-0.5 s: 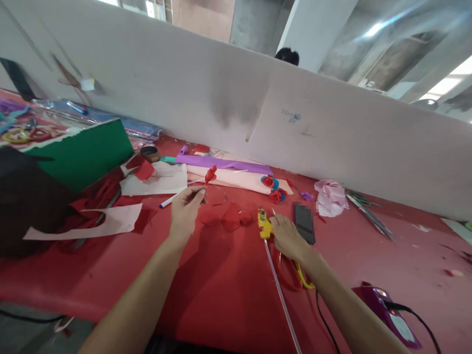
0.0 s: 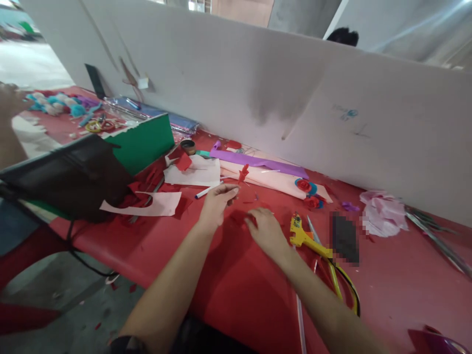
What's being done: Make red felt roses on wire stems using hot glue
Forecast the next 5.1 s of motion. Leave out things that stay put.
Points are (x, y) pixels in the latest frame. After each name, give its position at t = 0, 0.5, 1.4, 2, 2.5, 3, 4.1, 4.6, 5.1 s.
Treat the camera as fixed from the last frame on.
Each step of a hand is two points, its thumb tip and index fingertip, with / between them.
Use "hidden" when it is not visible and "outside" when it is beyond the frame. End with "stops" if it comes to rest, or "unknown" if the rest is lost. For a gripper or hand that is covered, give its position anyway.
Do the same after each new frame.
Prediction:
red felt rose on wire stem: (243, 173) (247, 172) (251, 180) (253, 183) (249, 181) (256, 186) (259, 187) (249, 186) (255, 184)
red felt petal: (249, 213) (248, 212) (260, 210) (261, 212) (266, 214) (263, 215) (264, 218) (267, 217) (278, 215)
left hand: (241, 190)/(239, 188) (244, 193)/(241, 191) (254, 197)/(248, 199) (260, 205)/(253, 206) (257, 203)/(251, 201) (261, 209)/(256, 205) (261, 212)/(258, 208) (249, 209)/(246, 204) (250, 198)/(251, 206)
right hand: (250, 219)/(246, 216) (245, 216)/(244, 219) (268, 211)/(266, 213) (270, 216)/(266, 219) (273, 211)/(272, 212) (269, 213)/(267, 214) (270, 215)/(264, 210) (276, 212)/(272, 208) (286, 213)/(286, 212)

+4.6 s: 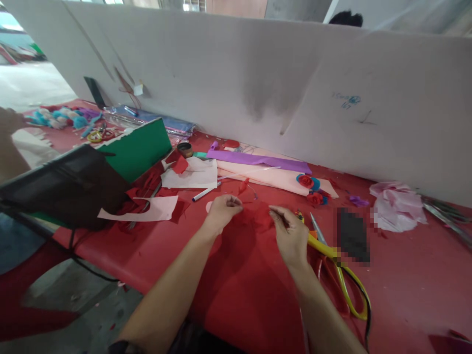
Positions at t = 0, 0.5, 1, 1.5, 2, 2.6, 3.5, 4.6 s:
red felt rose on wire stem: (244, 186) (249, 184) (279, 204) (280, 206) (278, 206) (279, 211) (289, 222) (314, 221)
red felt petal: (263, 218) (273, 216) (270, 217) (269, 216) (268, 215) (267, 218) (269, 222) (287, 218)
left hand: (245, 210)/(242, 205) (245, 198)/(246, 207) (261, 217)/(261, 226) (266, 215)/(266, 222) (267, 214)/(269, 217) (261, 214)/(267, 205) (273, 219)/(274, 224) (292, 221)/(302, 215)
right hand: (273, 212)/(269, 208) (282, 214)/(282, 212) (279, 210)/(280, 211) (278, 213)/(280, 214) (277, 215)/(279, 216) (275, 219)/(278, 219) (280, 225)/(281, 220) (303, 223)/(304, 221)

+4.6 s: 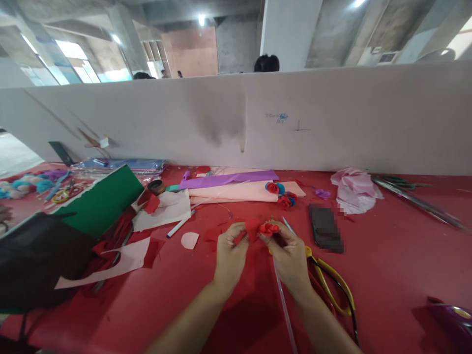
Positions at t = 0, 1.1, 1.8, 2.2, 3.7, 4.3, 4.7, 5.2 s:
red felt rose on wire stem: (269, 229) (264, 235) (262, 236) (261, 235) (243, 228) (251, 231) (248, 226) (250, 224)
left hand: (252, 235)/(259, 226) (252, 237)/(256, 230) (251, 236)/(257, 230) (253, 238)/(260, 228) (247, 231)/(250, 231) (251, 236)/(250, 231) (251, 234)/(251, 230) (251, 233)/(250, 233)
right hand: (261, 234)/(261, 231) (257, 240)/(259, 234) (258, 240)/(257, 234) (260, 238)/(257, 234) (250, 244)/(256, 234) (253, 240)/(256, 233) (249, 239)/(252, 232) (256, 234)/(255, 233)

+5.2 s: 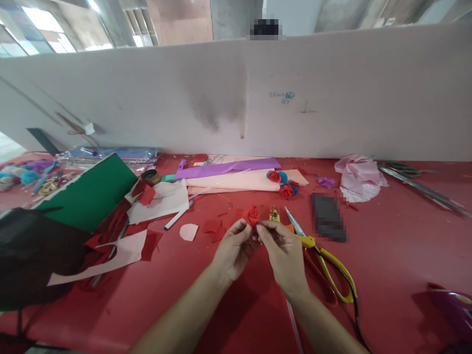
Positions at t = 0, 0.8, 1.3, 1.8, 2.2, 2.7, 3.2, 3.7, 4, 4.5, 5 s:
yellow hot glue gun: (299, 239) (299, 239) (299, 239) (299, 239) (299, 239) (299, 239) (299, 239) (299, 239) (299, 239) (277, 240) (319, 221)
red felt rose on wire stem: (252, 216) (236, 208) (238, 209) (230, 206) (234, 209) (234, 209) (229, 206) (197, 197) (201, 197) (222, 201) (237, 202)
scissors with red and yellow handles: (316, 253) (316, 253) (316, 253) (316, 253) (316, 253) (311, 249) (359, 223) (243, 178) (242, 183) stops
left hand: (253, 226)/(252, 226) (238, 218)/(233, 216) (241, 220)/(234, 221) (234, 215)/(228, 216) (239, 219)/(234, 220) (239, 220)/(232, 219) (232, 217)/(228, 216) (206, 204)/(203, 207) (208, 205)/(205, 208) (226, 212)/(222, 212) (240, 216)/(234, 216)
right hand: (259, 227)/(257, 225) (364, 349)/(334, 302) (332, 273)/(329, 256) (314, 251)/(307, 238) (340, 278)/(326, 274) (327, 274)/(321, 257) (366, 244)/(366, 222) (242, 189)/(242, 181) (261, 200)/(257, 195) (288, 251)/(283, 233) (306, 225)/(302, 222)

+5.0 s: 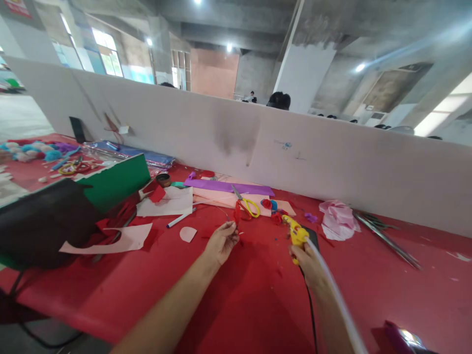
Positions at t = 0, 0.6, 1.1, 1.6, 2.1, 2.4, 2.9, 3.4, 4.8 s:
yellow hot glue gun: (297, 233) (278, 250) (275, 253) (279, 251) (275, 252) (276, 251) (275, 249) (273, 253) (341, 281)
red felt rose on wire stem: (237, 213) (244, 222) stops
left hand: (238, 225)/(233, 224) (243, 231)/(238, 233) (244, 232)/(238, 233) (243, 232)/(237, 233) (245, 232)/(238, 234) (244, 231)/(238, 234) (243, 232)/(238, 234) (246, 233)/(241, 235) (246, 235)/(241, 234)
right hand: (289, 244)/(287, 241) (267, 257)/(264, 257) (264, 260)/(263, 261) (268, 257)/(267, 260) (265, 257)/(264, 263) (266, 257)/(264, 261) (266, 254)/(266, 262) (261, 259)/(263, 263) (349, 294)/(346, 289)

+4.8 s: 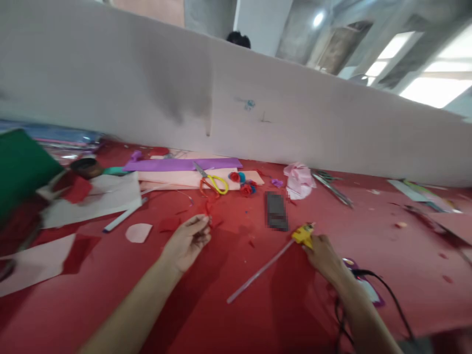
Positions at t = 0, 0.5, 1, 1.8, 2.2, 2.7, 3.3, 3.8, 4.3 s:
red felt rose on wire stem: (207, 207) (214, 209) (219, 213) (223, 215) (219, 211) (223, 213) (221, 211) (221, 213) (223, 216)
left hand: (210, 222)/(204, 221) (211, 223)/(210, 224) (216, 227)/(214, 225) (218, 224)/(215, 226) (216, 223)/(212, 224) (219, 225)/(218, 227) (218, 224)/(217, 227) (218, 225)/(216, 227) (219, 228)/(217, 222)
right hand: (310, 245)/(307, 242) (218, 216)/(217, 214) (222, 221)/(223, 219) (226, 218)/(229, 209) (213, 227)/(223, 221) (222, 224)/(225, 223) (224, 221)/(227, 218) (220, 226)/(222, 219) (222, 226)/(219, 222)

